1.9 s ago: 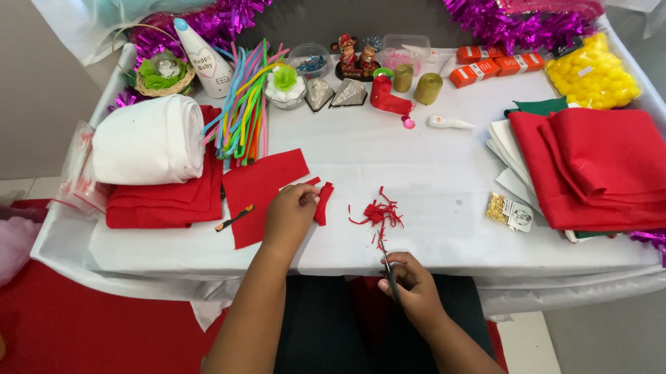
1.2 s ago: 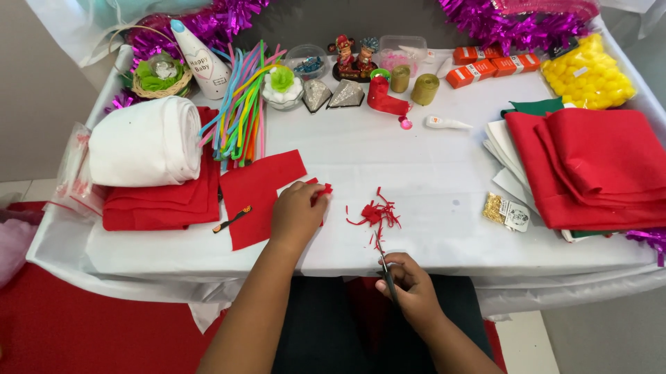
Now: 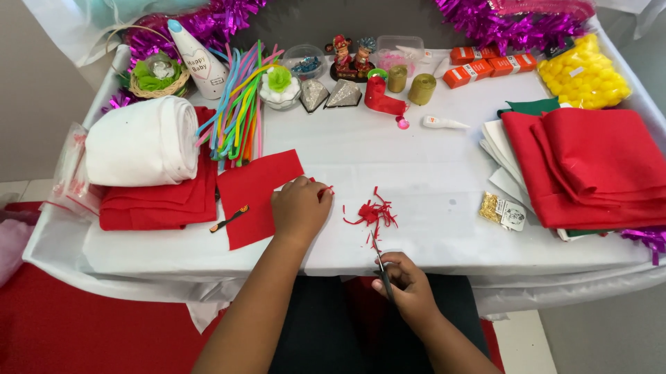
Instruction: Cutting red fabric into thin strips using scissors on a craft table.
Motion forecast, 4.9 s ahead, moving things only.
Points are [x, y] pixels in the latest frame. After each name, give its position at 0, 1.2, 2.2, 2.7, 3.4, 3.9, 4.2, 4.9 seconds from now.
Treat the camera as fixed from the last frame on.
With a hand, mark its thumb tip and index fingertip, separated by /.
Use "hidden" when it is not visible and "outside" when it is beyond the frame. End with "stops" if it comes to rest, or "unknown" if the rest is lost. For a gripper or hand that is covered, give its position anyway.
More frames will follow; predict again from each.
black-handled scissors: [383, 271] [390, 271] [392, 264] [396, 267] [393, 237] [397, 245] [385, 259] [383, 257]
thin red felt strip: hidden [369, 240] [363, 229] [356, 234] [360, 254] [351, 218] [352, 221] [361, 226]
left hand: [326, 190]/[324, 191] [371, 241]/[375, 247] [368, 232]/[372, 236] [361, 229]/[366, 230] [372, 237]/[378, 243] [358, 218]/[362, 225] [356, 222]/[361, 227] [364, 227]/[368, 229]
right hand: [373, 282]/[379, 264] [382, 284]/[383, 265] [383, 277]/[386, 258] [390, 282]/[390, 264] [385, 249]/[394, 228] [379, 248]/[392, 232] [371, 268]/[381, 256] [368, 269]/[379, 258]

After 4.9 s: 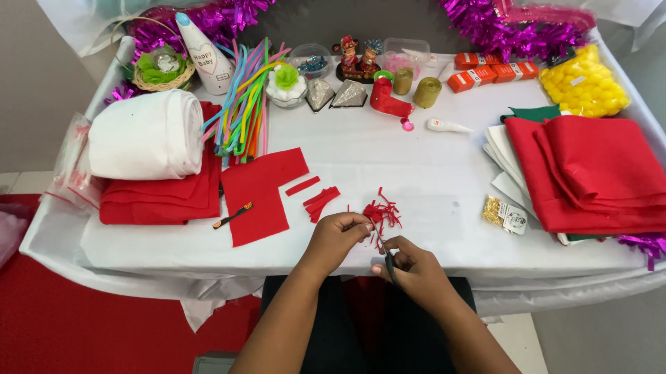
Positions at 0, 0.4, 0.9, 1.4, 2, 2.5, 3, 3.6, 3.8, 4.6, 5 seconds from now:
black-handled scissors: [388, 258] [387, 256] [387, 256] [389, 258] [404, 260] stops
thin red felt strip: [367, 225] [367, 225] [367, 225] [364, 224] [350, 234] [323, 199] hidden hidden hidden hidden hidden
thin red felt strip: [303, 186] [303, 186] [303, 186] [303, 186] [303, 186] hidden hidden [314, 182] [315, 180] [305, 189] [314, 183]
left hand: [370, 226]/[374, 229] [369, 226]/[374, 230] [370, 226]/[373, 230] [367, 224]/[369, 230] [352, 223]/[360, 214] [312, 187]/[335, 187] [316, 186]/[335, 182] [320, 197]/[327, 196] [321, 196]/[325, 197] [311, 191]/[310, 179] [315, 199]/[312, 183]
right hand: [373, 269]/[384, 258] [373, 268]/[381, 256] [373, 268]/[381, 257] [374, 269]/[385, 259] [387, 261]/[393, 256] [386, 268]/[394, 257] stops

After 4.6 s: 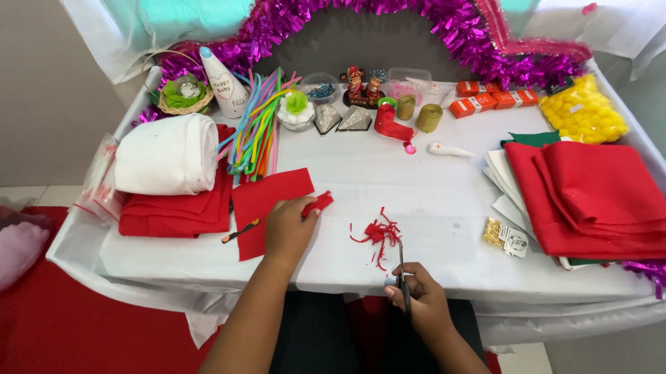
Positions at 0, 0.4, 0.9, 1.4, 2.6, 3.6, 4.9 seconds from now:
black-handled scissors: [403, 280] [403, 282] [404, 283] [404, 285] [441, 267] [436, 256] [379, 302]
L-shaped red felt sheet: [260, 203] [260, 203] [260, 203] [265, 199] [348, 250] [352, 243] [312, 244]
thin red felt strip: [310, 208] [320, 203] [322, 216] stops
left hand: [315, 209]/[315, 198] [319, 218]/[317, 203] [333, 233]/[325, 215] [282, 200]/[277, 195] [348, 272]/[361, 272] [363, 257]/[361, 232] [355, 261]/[333, 226]
right hand: [387, 289]/[394, 278] [387, 290]/[394, 279] [386, 289]/[393, 278] [387, 289]/[393, 279] [440, 275]/[422, 254] [406, 269]/[422, 243] [361, 321]/[367, 306]

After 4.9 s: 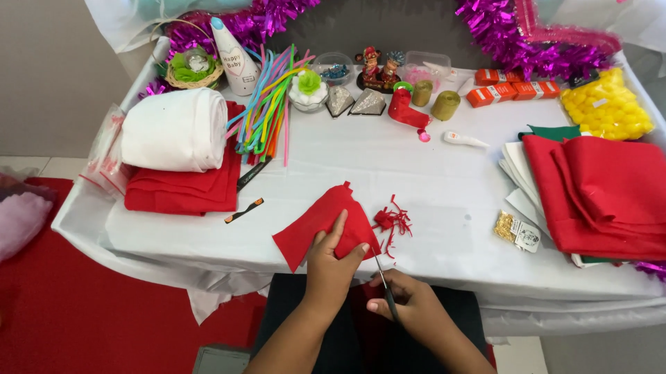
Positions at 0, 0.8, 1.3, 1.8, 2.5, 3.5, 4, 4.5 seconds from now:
black-handled scissors: [386, 288] [388, 288] [390, 287] [390, 289] [388, 288] [386, 282] [386, 272] [385, 273]
L-shaped red felt sheet: [327, 224] [331, 226] [330, 227] [333, 229] [333, 229] [335, 228] [340, 226] [341, 226]
left hand: [365, 245]/[344, 209] [369, 257]/[348, 217] [371, 259]/[348, 218] [372, 265]/[350, 220] [372, 264]/[348, 221] [374, 266]/[353, 223] [377, 269]/[338, 213] [376, 270]/[322, 213]
right hand: [367, 305]/[374, 292] [371, 302]/[375, 292] [371, 301]/[376, 293] [370, 300]/[374, 292] [369, 301]/[376, 293] [369, 292]/[376, 289] [367, 279]/[368, 274] [367, 278]/[375, 282]

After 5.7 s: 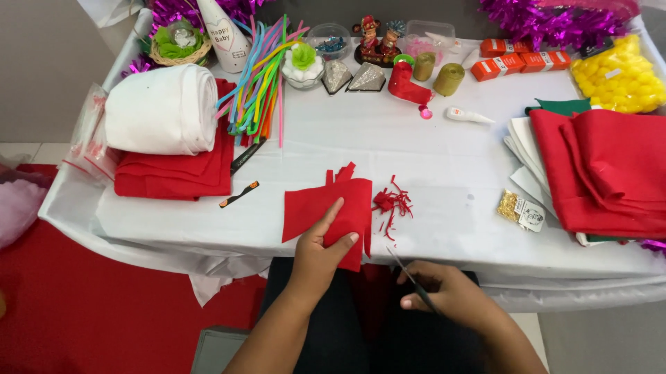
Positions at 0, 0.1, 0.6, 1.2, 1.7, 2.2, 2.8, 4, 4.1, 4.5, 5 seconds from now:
black-handled scissors: [412, 280] [412, 272] [405, 248] [405, 245] [406, 233] [407, 229] [448, 221] [447, 226] [448, 225] [428, 210] [430, 207]
L-shaped red felt sheet: [335, 211] [335, 210] [333, 205] [334, 201] [337, 189] [342, 174] [269, 156] stops
short red felt strip: [367, 241] [368, 240] [361, 246] [363, 239] [365, 232] [356, 225] [305, 208] [326, 180] [334, 177] [369, 183] [332, 165]
left hand: [355, 234]/[343, 198] [356, 233]/[344, 196] [354, 238]/[350, 196] [354, 231]/[351, 188] [367, 223]/[348, 170] [361, 219]/[353, 157] [305, 197]/[280, 150] [320, 192]/[330, 181] [331, 186]/[338, 169] [369, 201]/[365, 174] [336, 181]/[332, 157]
right hand: [401, 304]/[402, 288] [401, 297]/[401, 281] [396, 272]/[400, 247] [391, 267]/[397, 243] [397, 253]/[398, 231] [396, 250]/[397, 230] [425, 227]/[430, 212] [417, 229]/[446, 200] [417, 233]/[444, 199] [430, 230]/[443, 196] [450, 212]/[450, 193]

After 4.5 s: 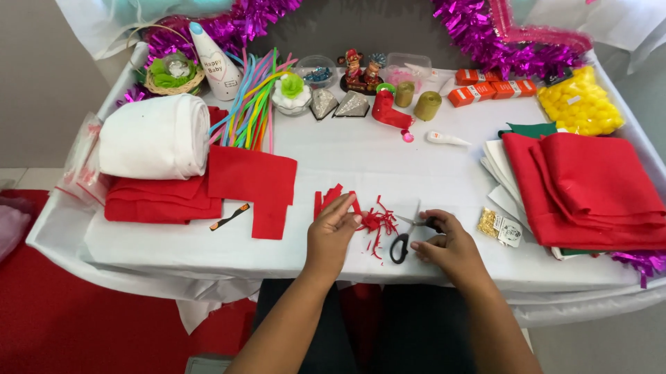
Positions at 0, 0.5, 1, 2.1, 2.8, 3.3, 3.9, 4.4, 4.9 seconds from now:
black-handled scissors: [412, 229] [413, 225] [424, 216] [422, 221] [425, 228] [401, 274] [377, 272] stops
L-shaped red felt sheet: [257, 183] [257, 183] [257, 183] [252, 182] [256, 186] [307, 210] [321, 217] [323, 217] [326, 218]
short red felt strip: [355, 204] [319, 187] [308, 187] hidden hidden hidden hidden hidden hidden
left hand: [355, 221]/[350, 195] [323, 202]/[318, 179] [309, 204]/[311, 186] [268, 212]/[264, 194] [260, 220]/[255, 178] [316, 234]/[300, 192] [337, 252]/[321, 204] [338, 255]/[323, 205] [339, 257]/[326, 208]
right hand: [414, 247]/[425, 214] [432, 229]/[432, 212] [407, 227]/[436, 214] [423, 245]/[429, 211] [422, 243]/[432, 215] [399, 286]/[380, 250] [374, 289]/[362, 265] [373, 289]/[362, 267] [379, 291]/[367, 273]

